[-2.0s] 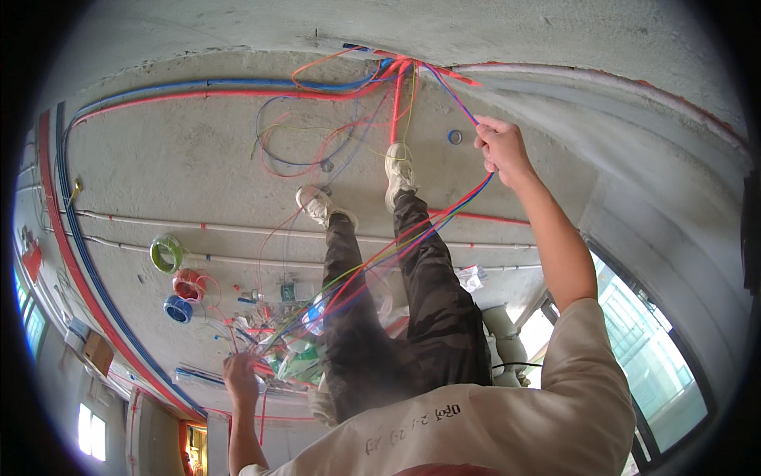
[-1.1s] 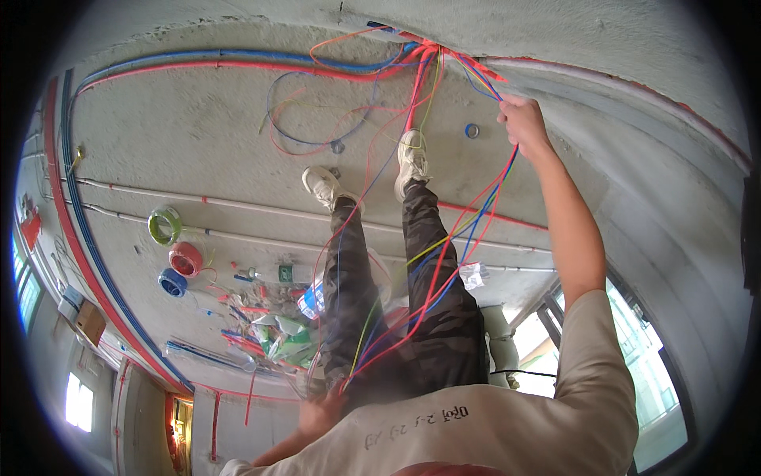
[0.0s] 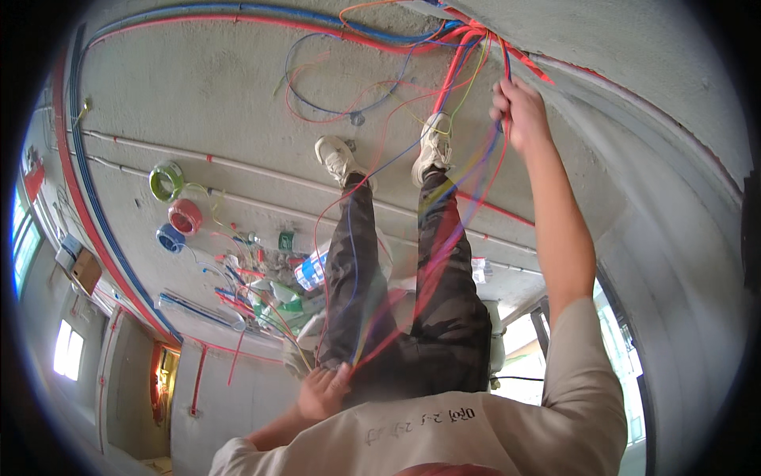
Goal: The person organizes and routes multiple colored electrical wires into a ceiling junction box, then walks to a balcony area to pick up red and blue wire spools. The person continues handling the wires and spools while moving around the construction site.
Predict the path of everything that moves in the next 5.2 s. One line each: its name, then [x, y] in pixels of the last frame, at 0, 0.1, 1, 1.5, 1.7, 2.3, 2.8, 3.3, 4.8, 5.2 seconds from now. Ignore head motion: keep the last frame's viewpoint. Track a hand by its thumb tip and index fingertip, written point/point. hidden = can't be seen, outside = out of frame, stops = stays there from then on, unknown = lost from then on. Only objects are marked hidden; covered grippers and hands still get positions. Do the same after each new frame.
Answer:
bundle of colored electrical wires: [446, 232] [447, 247] [430, 198] [465, 208] [444, 185] [436, 192] [477, 185] [434, 88] [321, 41] [342, 42]
left hand: [346, 388]/[347, 363] [353, 387]/[354, 363] [317, 304]/[313, 277] [375, 328]/[383, 290] [331, 288]/[332, 255] [314, 259]/[338, 238] [372, 190]/[391, 181] [304, 102]/[301, 98] [125, 165]/[123, 135] [139, 172]/[155, 148]
right hand: [507, 81]/[500, 81] [522, 104]/[514, 97] [525, 80]/[519, 72] [523, 87]/[516, 83] [524, 78]/[519, 69] [524, 91]/[526, 79] [548, 84]/[548, 69] [565, 82]/[561, 72] [505, 35]/[502, 25] [524, 45]/[525, 37]

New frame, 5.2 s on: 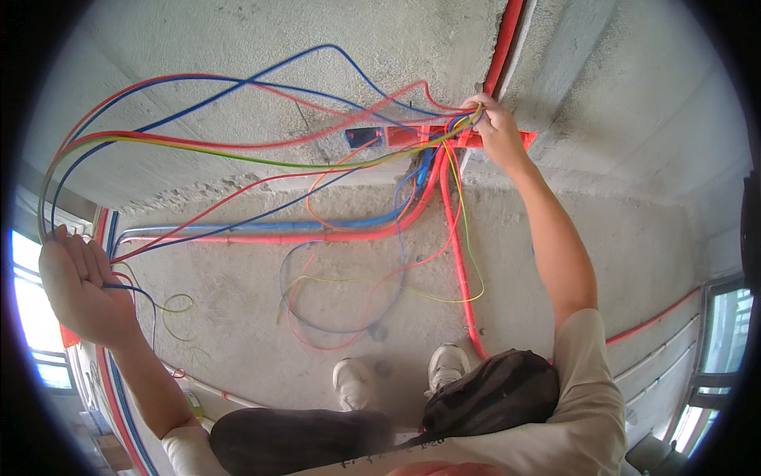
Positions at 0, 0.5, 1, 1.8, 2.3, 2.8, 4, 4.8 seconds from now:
bundle of colored electrical wires: [232, 137] [234, 173] [227, 155] [288, 154] [424, 108] [410, 107] [259, 309] [323, 207]
left hand: [53, 243]/[71, 237] [60, 269]/[71, 245] [81, 279]/[80, 262] [154, 237]/[165, 217] [265, 159]/[276, 149] [321, 123]/[319, 106] [417, 142]/[414, 133] [393, 142]/[395, 129]
right hand: [467, 111]/[462, 106] [463, 135]/[460, 130] [450, 134]/[449, 130] [445, 128]/[451, 132] [445, 116]/[449, 117] [446, 123]/[446, 122] [438, 127]/[439, 118] [434, 125]/[428, 117]

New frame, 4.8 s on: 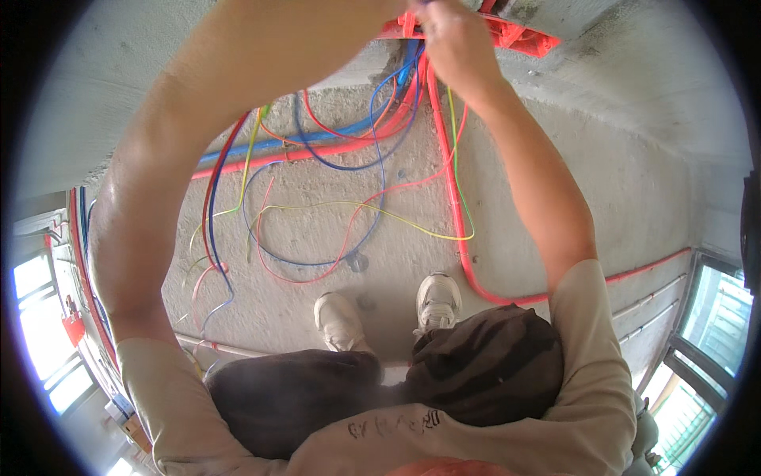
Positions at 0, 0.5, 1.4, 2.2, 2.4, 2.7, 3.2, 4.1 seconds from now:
bundle of colored electrical wires: [274, 131] [361, 81] [445, 9] [386, 32] [392, 54] outside outside [463, 22]
left hand: [368, 29]/[373, 10] outside [420, 23]/outside [364, 100]/[397, 72] [355, 118]/[362, 103] [321, 18]/[323, 2] [420, 1]/outside [432, 18]/[454, 14]
right hand: [433, 12]/[425, 1] [431, 15]/[433, 3] [457, 24]/[455, 9] [455, 17]/[457, 9] [473, 20]/[470, 8] [464, 28]/[455, 15] [463, 20]/[460, 18] [444, 27]/[457, 25]

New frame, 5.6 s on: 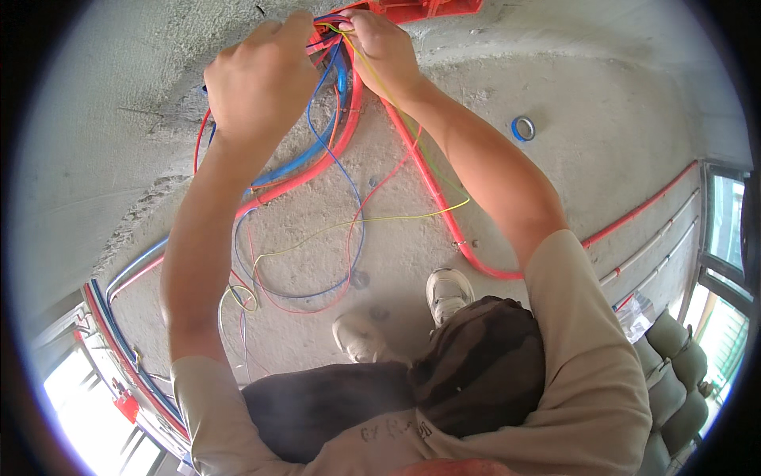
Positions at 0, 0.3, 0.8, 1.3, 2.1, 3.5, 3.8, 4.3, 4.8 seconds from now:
bundle of colored electrical wires: [329, 24] [344, 32] [323, 37] [346, 41] [332, 26] [352, 97] [353, 114] [350, 102] [340, 134]
left hand: [292, 40]/[304, 23] [317, 41]/[321, 31] [299, 52]/[300, 40] [318, 43]/[319, 34] [311, 39]/[322, 24] [343, 82]/[345, 86] [356, 37]/[368, 49] [347, 59]/[345, 63] [371, 68]/[353, 68]
right hand: [339, 32]/[345, 18] [344, 36]/[343, 26] [350, 30]/[348, 11] [334, 37]/[334, 19] [341, 31]/[337, 19] [384, 29]/[377, 18] [388, 22]/[375, 17] [382, 46]/[391, 34] [371, 40]/[375, 33]

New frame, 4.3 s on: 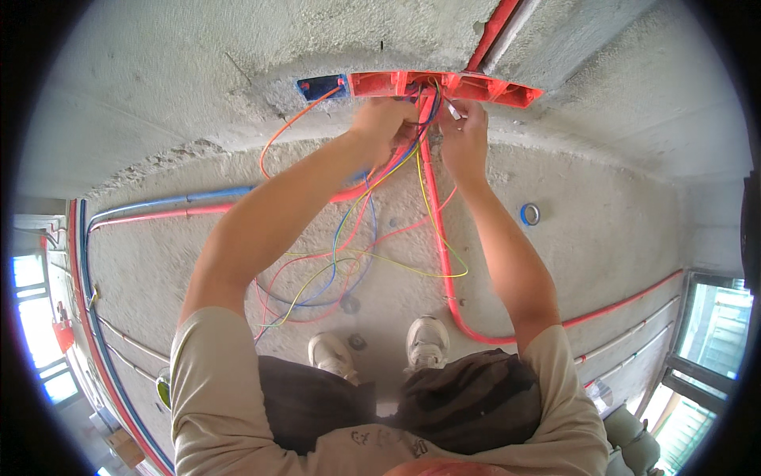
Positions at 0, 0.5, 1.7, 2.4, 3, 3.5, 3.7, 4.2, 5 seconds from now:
bundle of colored electrical wires: [404, 149] [387, 171] [397, 159] [388, 133] [367, 177] [349, 182] [346, 178] [341, 157] [349, 198]
left hand: [416, 113]/[414, 116] [434, 128]/[418, 122] [404, 100]/[402, 115] [390, 130]/[384, 130] [356, 192]/[355, 204] [349, 195]/[349, 198] [338, 195]/[346, 189] [323, 187]/[330, 184] [349, 218]/[350, 218]
right hand: [445, 112]/[454, 105] [438, 104]/[442, 99] [438, 153]/[438, 146] [445, 119]/[450, 101] [504, 357]/[489, 348] [472, 418]/[476, 396] [473, 412]/[484, 400] [461, 425]/[458, 407] [459, 425]/[460, 417]

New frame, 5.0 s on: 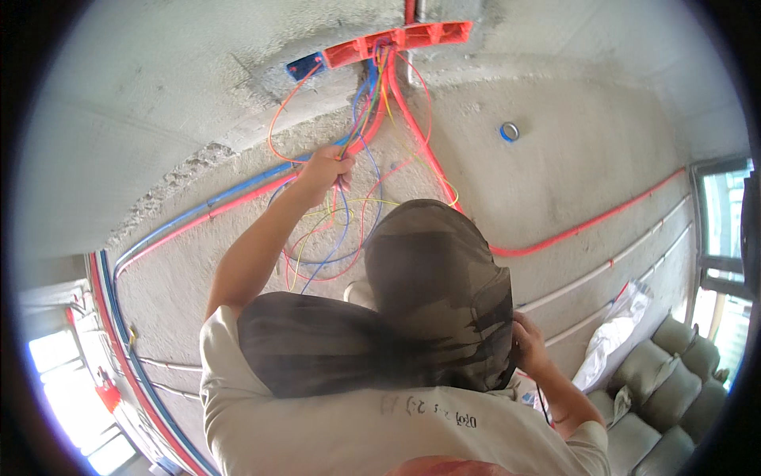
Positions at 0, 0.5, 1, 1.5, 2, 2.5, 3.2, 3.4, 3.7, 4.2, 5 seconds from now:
bundle of colored electrical wires: [348, 145] [340, 132] [338, 121] [343, 140] [357, 142] [357, 141] [371, 156] [364, 159] [335, 181] [339, 208] [335, 197]
black-handled pliers: hidden hidden [531, 357] [584, 351] [535, 224] [516, 215] [480, 88] [402, 83] [356, 154] [358, 185] [368, 227]
left hand: [353, 160]/[353, 162] [339, 154]/[342, 155] [335, 150]/[339, 151] [340, 153]/[345, 157] [353, 157]/[365, 158] [351, 160]/[363, 165] [365, 176]/[374, 182] [357, 189]/[366, 188] [331, 205]/[340, 204] [329, 242]/[337, 245] [287, 252]/[289, 250]
right hand: [505, 337]/[503, 326] [539, 348]/[542, 340] [539, 370]/[543, 362] [614, 349]/[613, 344] [543, 184]/[535, 179] [515, 199]/[502, 201] [464, 81]/[465, 86] [384, 73]/[382, 81] [335, 154]/[337, 160] [339, 193]/[340, 201] [358, 239]/[362, 240]

